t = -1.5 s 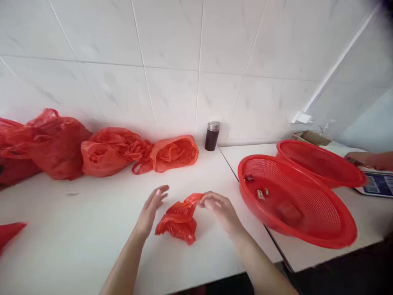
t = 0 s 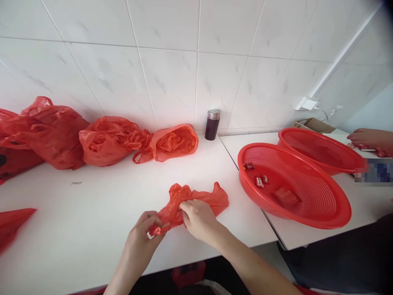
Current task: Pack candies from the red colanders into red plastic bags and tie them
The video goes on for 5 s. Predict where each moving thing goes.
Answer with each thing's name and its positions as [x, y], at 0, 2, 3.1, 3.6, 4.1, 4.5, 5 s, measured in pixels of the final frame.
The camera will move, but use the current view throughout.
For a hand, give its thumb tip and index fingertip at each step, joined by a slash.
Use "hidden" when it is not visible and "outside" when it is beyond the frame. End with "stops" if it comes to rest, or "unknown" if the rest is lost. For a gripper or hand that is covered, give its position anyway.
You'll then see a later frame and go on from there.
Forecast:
red plastic bag: [190, 205] hidden hidden [200, 216] [190, 207] [186, 211] [182, 212]
handful of wrapped candies: [259, 179] [246, 167] [245, 167] [246, 150] [201, 200] [193, 206] [193, 207]
red wrapped snack packet: [286, 197] [286, 197] [286, 197] [286, 197] [286, 197] [286, 197] [245, 181]
right hand: [185, 212]/[179, 216] [245, 174]/[238, 164] [242, 177]/[236, 161] [241, 156]/[240, 152] [206, 200]/[200, 202] [213, 186]/[203, 187] [249, 191]/[243, 182]

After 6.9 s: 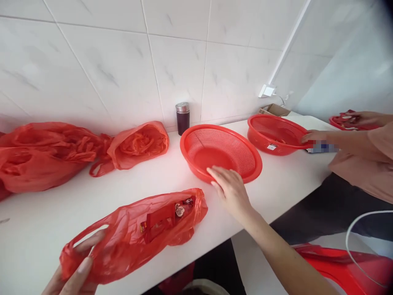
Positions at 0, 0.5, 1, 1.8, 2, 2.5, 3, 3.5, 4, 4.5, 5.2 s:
red plastic bag: hidden [141, 227] [75, 251] hidden hidden [66, 229] [80, 245] [110, 216] [132, 199] [130, 197] [127, 198]
right hand: [216, 185]/[207, 175] [207, 177]/[201, 165] [167, 119]/[165, 110] [8, 138]/[6, 122] [91, 155]/[92, 150] [109, 151]/[95, 147] [126, 166]/[142, 173] [139, 189]/[154, 181] [157, 177]/[162, 173] [160, 178]/[166, 176] [150, 184]/[160, 178]

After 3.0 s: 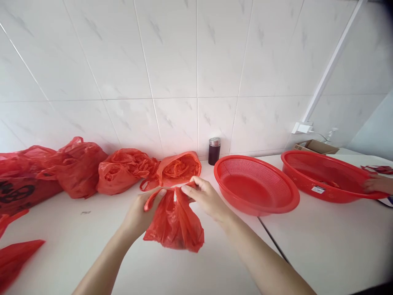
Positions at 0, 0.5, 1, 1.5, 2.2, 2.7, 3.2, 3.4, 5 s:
red plastic bag: [174, 223] [173, 217] [176, 212] [172, 211] [172, 211] [175, 213] [175, 213] [176, 212] [42, 258]
left hand: [162, 192]/[168, 197] [155, 200]/[165, 199] [160, 195]/[163, 204] [155, 199]/[157, 208] [160, 202]/[161, 207] [166, 207]/[164, 212] [164, 213]/[170, 209] [164, 213]/[171, 207] [36, 241]/[38, 239]
right hand: [186, 183]/[192, 190] [181, 205]/[192, 201] [191, 198]/[196, 196] [193, 200]/[198, 200] [185, 204]/[193, 200] [196, 202]/[198, 196] [193, 208]/[193, 201] [193, 209]/[193, 202] [193, 203]/[195, 195]

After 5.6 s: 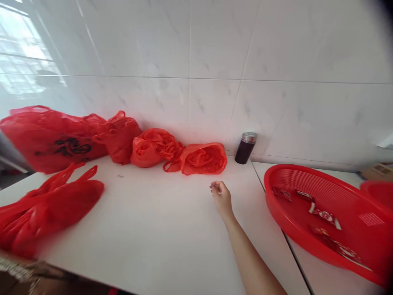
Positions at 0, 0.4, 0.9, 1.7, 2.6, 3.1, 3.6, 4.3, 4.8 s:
red plastic bag: hidden [199, 161] [217, 179] [210, 188] [206, 238] [214, 238] [230, 281] [232, 276] [231, 278]
open red bag of spare bags: [203, 159] [203, 159] [212, 162] [207, 159] stops
few red wrapped candies: [292, 195] [292, 195] [292, 195] [292, 195] [292, 195] [292, 195] [292, 195] [280, 201] [278, 190]
right hand: [214, 187]/[212, 185] [200, 165]/[199, 158] [225, 178]/[221, 176] [253, 196]/[264, 174] [210, 225]/[200, 220] outside/[225, 255] [282, 214]/[276, 198] [275, 204]/[275, 199] [270, 195]/[268, 192]

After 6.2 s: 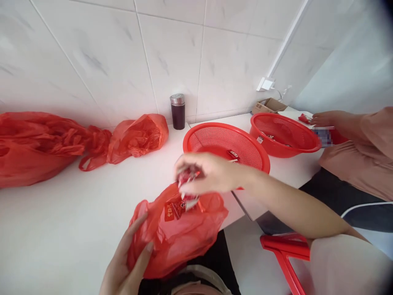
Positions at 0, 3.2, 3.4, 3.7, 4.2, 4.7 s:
red plastic bag: [178, 231] [73, 233] [77, 223] [79, 238] [68, 236] [110, 207]
left hand: [154, 234]/[146, 209] outside/[14, 152] [68, 180]/[91, 163] [90, 158]/[99, 183] [64, 160]/[84, 182] [75, 182]/[91, 177]
right hand: [183, 191]/[177, 181] [157, 131]/[146, 132] [70, 135]/[21, 122] [67, 159]/[75, 149] [77, 183]/[92, 179] [94, 174]/[87, 167]

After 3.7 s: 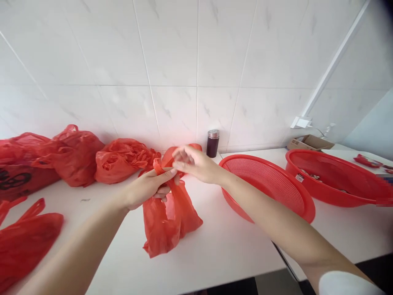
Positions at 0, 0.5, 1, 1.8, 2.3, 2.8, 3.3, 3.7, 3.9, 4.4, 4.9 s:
red plastic bag: [169, 215] [164, 211] [176, 204] [164, 207] [176, 211] [180, 206] [182, 203] [180, 204] [167, 207] [170, 203] [172, 196]
left hand: [178, 169]/[177, 185] [167, 168]/[170, 182] [161, 183]/[169, 181] [149, 201]/[153, 199] [163, 193]/[166, 200] [170, 187]/[174, 189] [172, 191]/[173, 191] [167, 189]/[167, 193] [145, 186]/[145, 196] [153, 191]/[147, 186] [167, 190]/[167, 191]
right hand: [173, 168]/[174, 163] [174, 181]/[178, 181] [172, 180]/[167, 175] [170, 195]/[173, 192] [186, 184]/[192, 186] [190, 193]/[188, 187] [191, 190]/[191, 186] [187, 191]/[196, 193] [180, 192]/[192, 198] [190, 181]/[196, 185] [177, 199]/[178, 187]

